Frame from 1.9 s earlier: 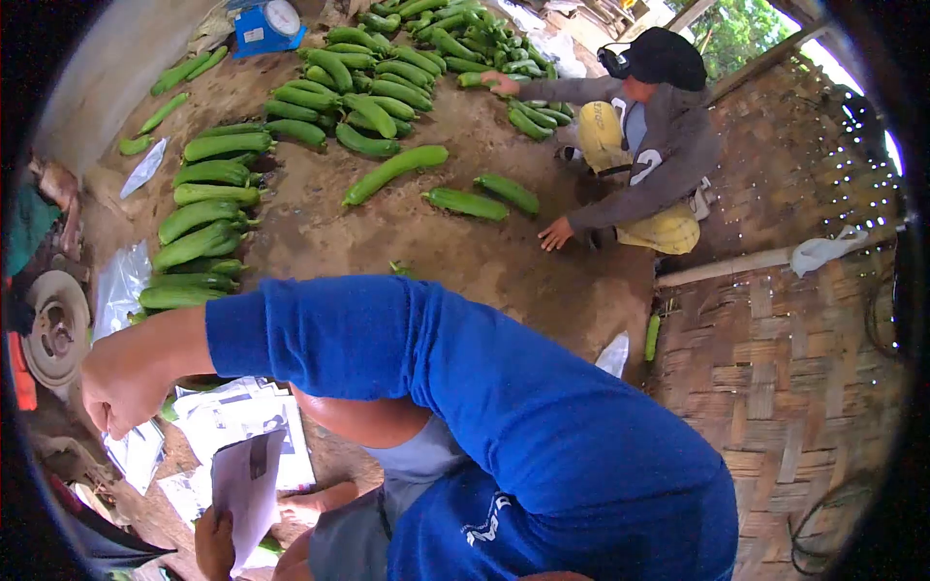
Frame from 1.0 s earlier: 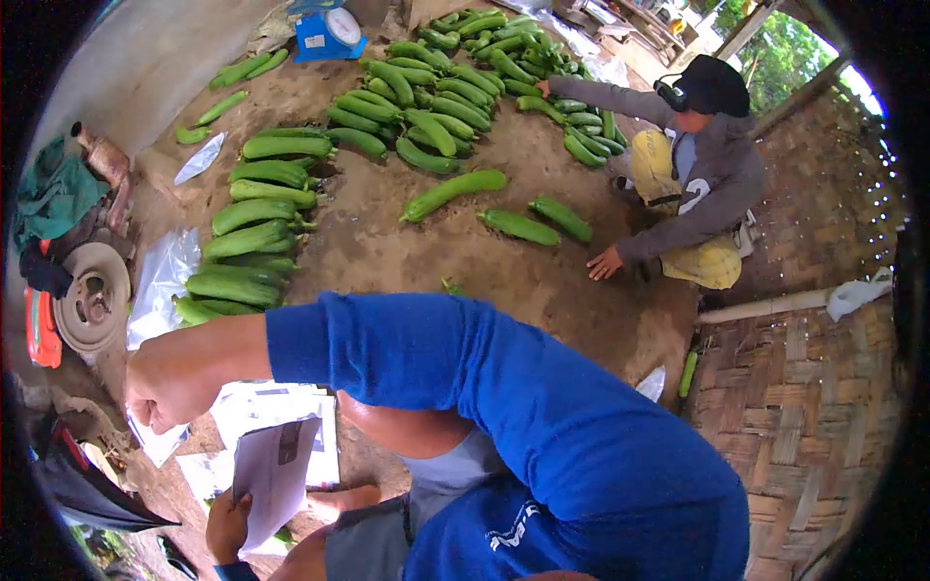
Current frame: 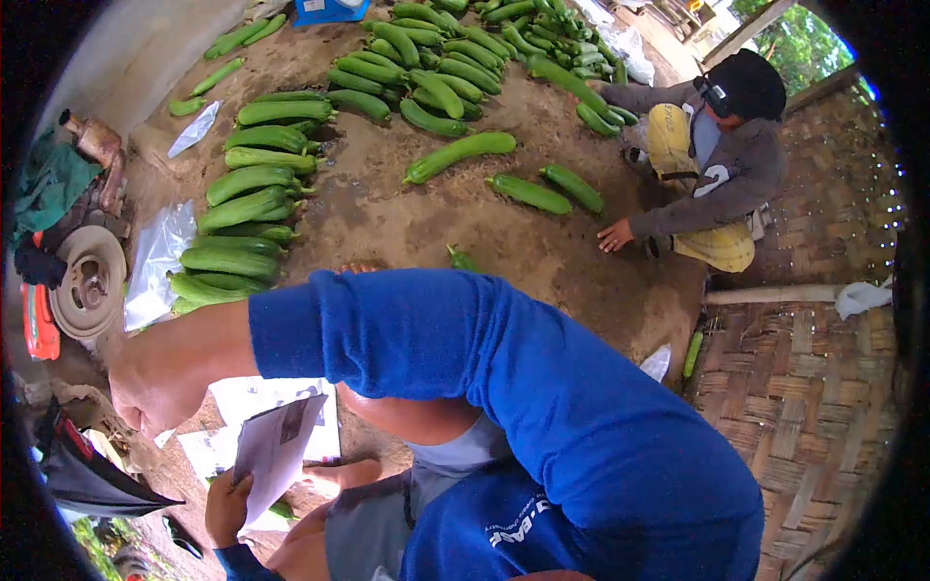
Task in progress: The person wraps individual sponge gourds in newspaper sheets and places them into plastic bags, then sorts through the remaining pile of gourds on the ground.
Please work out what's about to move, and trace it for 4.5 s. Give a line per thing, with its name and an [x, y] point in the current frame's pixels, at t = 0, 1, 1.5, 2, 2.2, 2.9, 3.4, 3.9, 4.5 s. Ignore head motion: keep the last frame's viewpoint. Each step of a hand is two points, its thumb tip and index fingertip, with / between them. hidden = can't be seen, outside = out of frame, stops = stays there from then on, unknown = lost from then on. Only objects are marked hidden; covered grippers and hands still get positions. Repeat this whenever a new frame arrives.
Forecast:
bunch of newspaper sheets: [278, 453] [277, 452] [252, 454] [247, 456] [251, 459] [255, 447] [257, 461] [265, 454] [255, 465]
sponge gourd with dark spot: [567, 84] [567, 84] [567, 84] [440, 172] [446, 174] [265, 194] [226, 235] [237, 241] [237, 241]
left hand: [247, 479]/[246, 478] [251, 477]/[249, 476] [224, 484]/[223, 482] [218, 485]/[219, 486] [221, 487]/[222, 492] [226, 492]/[225, 485] [229, 497]/[227, 488] [228, 495]/[226, 485] [225, 487]/[227, 498]
right hand: [152, 436]/[147, 428] [159, 383]/[161, 384] [463, 189]/[456, 172] [478, 178]/[468, 161] [478, 179]/[468, 161] [281, 184]/[287, 173] [211, 248]/[215, 219] [406, 118]/[400, 110] [451, 157]/[439, 142]

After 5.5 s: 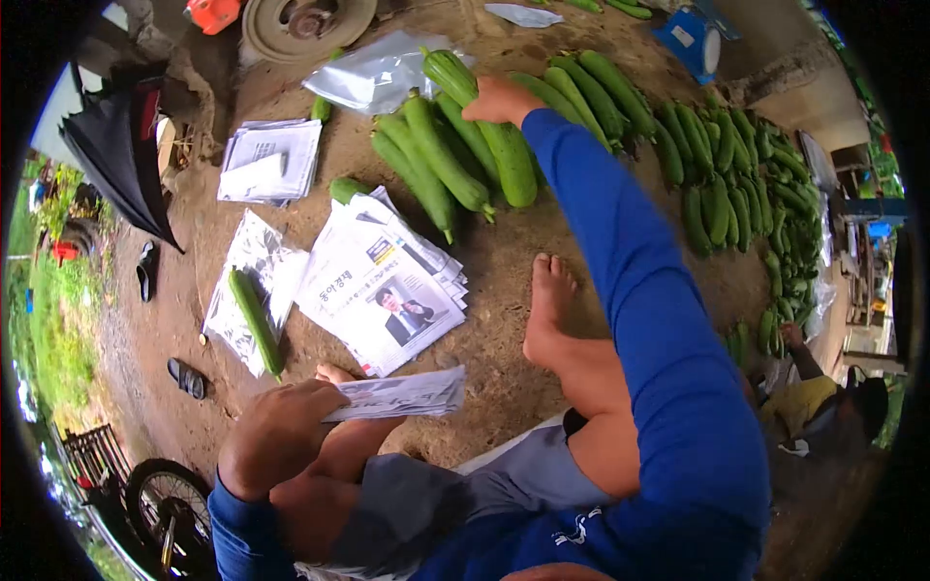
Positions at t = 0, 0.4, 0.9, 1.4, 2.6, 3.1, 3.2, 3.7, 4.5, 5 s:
bunch of newspaper sheets: [395, 395] [359, 372] [355, 300] [330, 301] [304, 304] stops
slender sponge gourd: [256, 320] [256, 320] [256, 320] [256, 320] [251, 306] [370, 309] [372, 307] [359, 316] [360, 311] [362, 331]
newspaper sheet with green print: hidden hidden hidden [357, 298] [358, 302] [361, 304] [360, 306] [345, 307] [353, 296] [365, 331]
left hand: [333, 419]/[339, 405] [311, 402]/[324, 386] [330, 274]/[328, 277] [360, 331]/[351, 310] [269, 327]/[261, 330] [373, 339]/[357, 320] [376, 338]/[360, 317] [354, 326]/[360, 325] [373, 335]/[355, 317] [367, 353]/[363, 316]
right hand: [468, 114]/[480, 92] [470, 121]/[486, 84] [466, 253]/[455, 236] [392, 316]/[381, 310] [411, 321]/[414, 320] [417, 329]/[419, 326] [416, 330]/[417, 327] [373, 303]/[374, 301] [374, 314]/[361, 305] [382, 331]/[363, 317]

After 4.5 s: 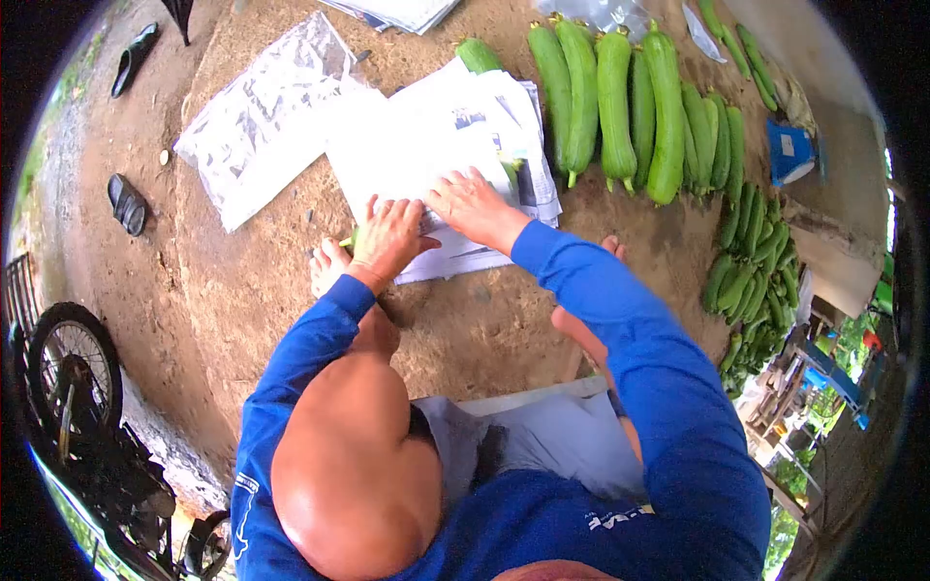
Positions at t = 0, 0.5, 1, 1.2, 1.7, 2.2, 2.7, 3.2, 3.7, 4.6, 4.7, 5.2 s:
long curved sponge gourd: [666, 113] [666, 113] [666, 113] [666, 113] [666, 113] [666, 113] [666, 113] [666, 113] [666, 113] [669, 116] [670, 118] [476, 146]
slender sponge gourd: [433, 205] [445, 238] [425, 212] [360, 187] [379, 196] [330, 216] [284, 194] [256, 186] [248, 168] [263, 183] stops
clear plastic bag: [273, 119] [273, 119] [273, 119] [273, 119] [273, 119] [266, 121] [261, 116] [294, 129] [297, 121] stops
newspaper sheet with green print: [429, 182] [446, 238] [427, 212] [363, 186] [383, 195] [332, 212] [288, 194] [258, 186] [249, 168] [262, 183] stops
left hand: [431, 239]/[420, 208] [438, 266]/[449, 217] [445, 250]/[430, 210] [389, 201]/[410, 180] [322, 198]/[300, 165] [258, 153]/[252, 156] [256, 175]/[255, 162] [249, 214]/[229, 190] [256, 219]/[245, 196] [296, 235]/[291, 207] [334, 233]/[337, 207] [485, 227]/[452, 181]
right hand: [445, 215]/[435, 197] [476, 250]/[452, 220] [459, 192]/[441, 130] [389, 239]/[410, 138] [401, 229]/[409, 190] [364, 252]/[378, 199] [303, 222]/[304, 178] [283, 222]/[283, 187] [266, 211]/[273, 196] [657, 113]/[688, 104] [661, 113]/[687, 102] [463, 155]/[462, 141]

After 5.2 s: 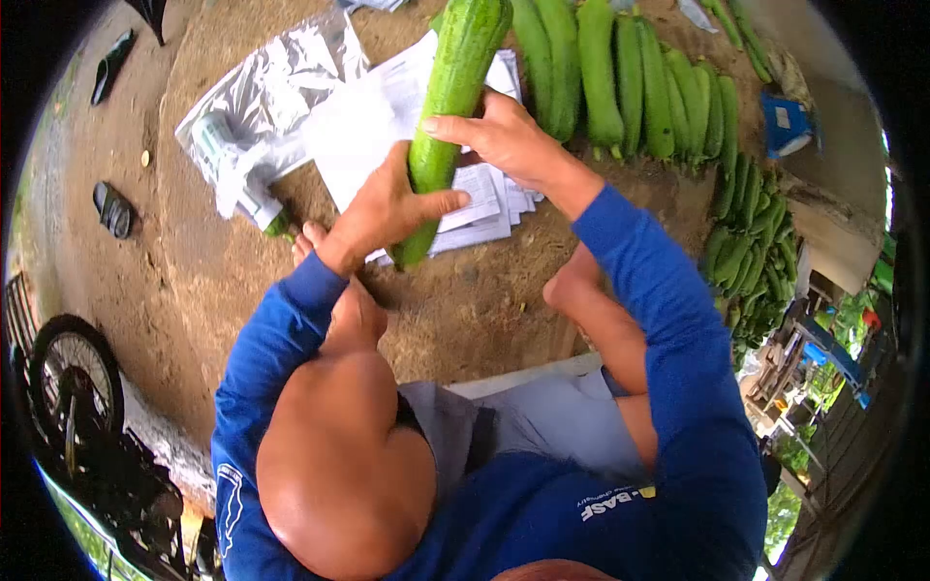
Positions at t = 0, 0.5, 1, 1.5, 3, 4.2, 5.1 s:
long curved sponge gourd: [448, 116] [422, 152] [441, 174] [431, 213] [422, 242] [387, 251] [258, 150]
newspaper sheet: [400, 153] [400, 153] [410, 171] [409, 171] [412, 253] [386, 251] [259, 150]
left hand: [461, 200]/[426, 155] [387, 211]/[377, 172] [397, 228]/[403, 185] [412, 233]/[415, 198] [403, 269]/[416, 203] [284, 178]/[269, 130] [254, 185]/[234, 177]
right hand: [431, 125]/[432, 112] [468, 227]/[465, 222] [482, 247]/[481, 244] [464, 225]/[471, 220] [454, 265]/[435, 220] [429, 282]/[424, 253] [270, 168]/[265, 164]

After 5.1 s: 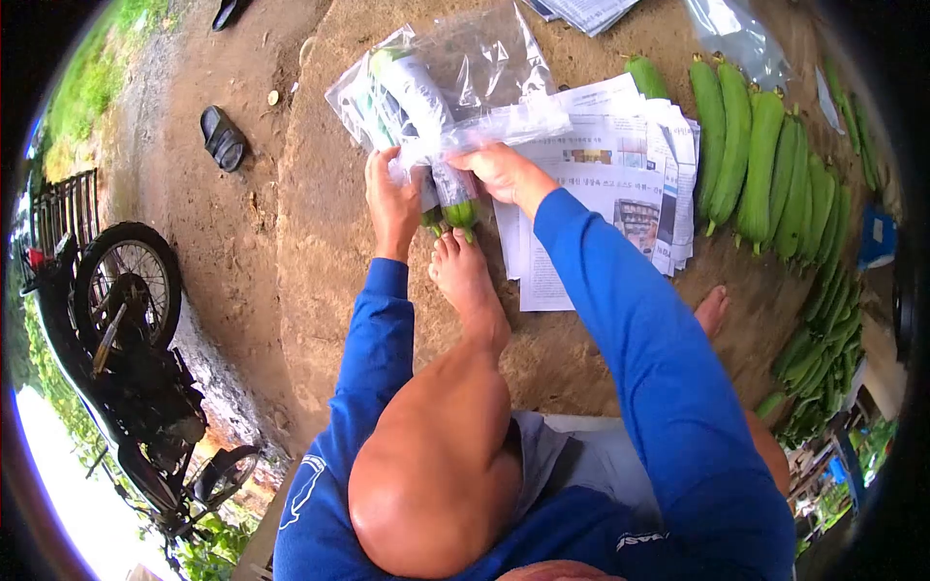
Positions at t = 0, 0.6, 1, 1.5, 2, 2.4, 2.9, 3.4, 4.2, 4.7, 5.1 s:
sponge gourd with dark spot: [796, 192] [796, 192] [796, 192] [796, 192] [796, 192] [796, 192] [796, 193] [820, 251] [615, 226] [604, 229] [593, 241]
small sponge gourd: hidden hidden hidden [792, 287] [745, 309] stops
left hand: [418, 169]/[396, 152] [428, 184]/[399, 160] [530, 291]/[538, 271] [512, 265]/[509, 244] [493, 283]/[470, 248] [496, 284]/[463, 240] [497, 286]/[462, 234] [481, 286]/[463, 237] [576, 265]/[571, 215] [565, 262]/[568, 215] [574, 237]/[570, 223]
right hand: [443, 159]/[437, 151] [602, 195]/[601, 182] [749, 174]/[774, 170] [773, 320]/[782, 301] [734, 321]/[747, 311] [793, 265]/[805, 250] [790, 206]/[804, 197] [819, 274]/[815, 250] [601, 307]/[586, 279] [610, 315]/[610, 311] [625, 246]/[618, 242]

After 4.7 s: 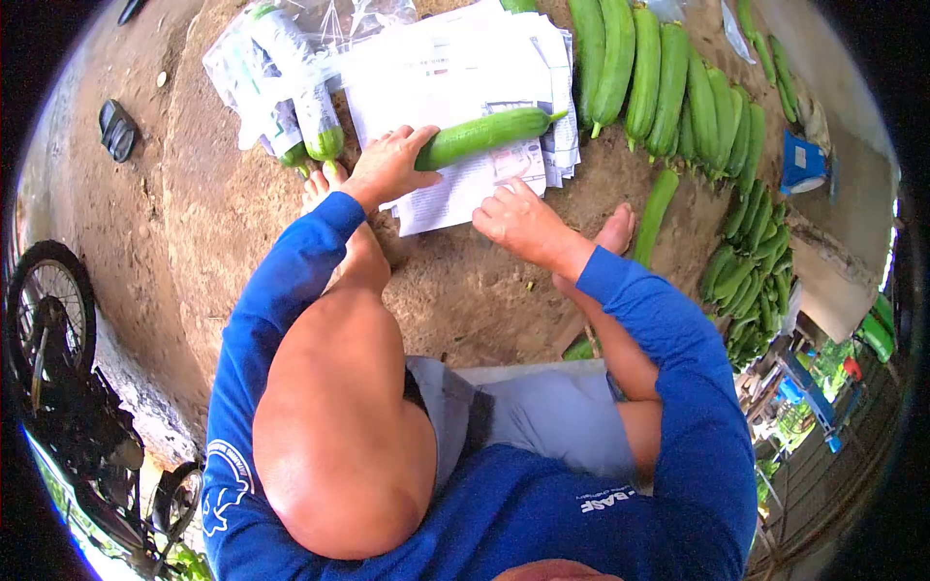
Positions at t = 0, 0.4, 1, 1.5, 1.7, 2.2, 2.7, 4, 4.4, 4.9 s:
sponge gourd with dark spot: [472, 138] [457, 146] [451, 141] [470, 190] [463, 203] [459, 238] [444, 182] [321, 66] stops
newspaper sheet with reddish photo: [448, 142] [450, 115] [447, 116] [490, 206] [465, 204] [458, 239] [445, 184] [321, 66] stops
left hand: [435, 178]/[433, 131] [436, 146]/[436, 139] [422, 135]/[436, 113] [440, 176]/[471, 138] [436, 229]/[461, 179] [421, 272]/[445, 228] [327, 75]/[341, 19] [348, 176]/[346, 155] [387, 194]/[385, 179] [385, 193]/[381, 179]
right hand: [490, 226]/[490, 221] [494, 146]/[486, 143] [470, 152]/[461, 131] [468, 189]/[457, 187] [493, 221]/[478, 181] [496, 266]/[480, 214] [496, 236]/[493, 197] [656, 82]/[654, 80] [675, 87]/[679, 88] [663, 99]/[686, 98]

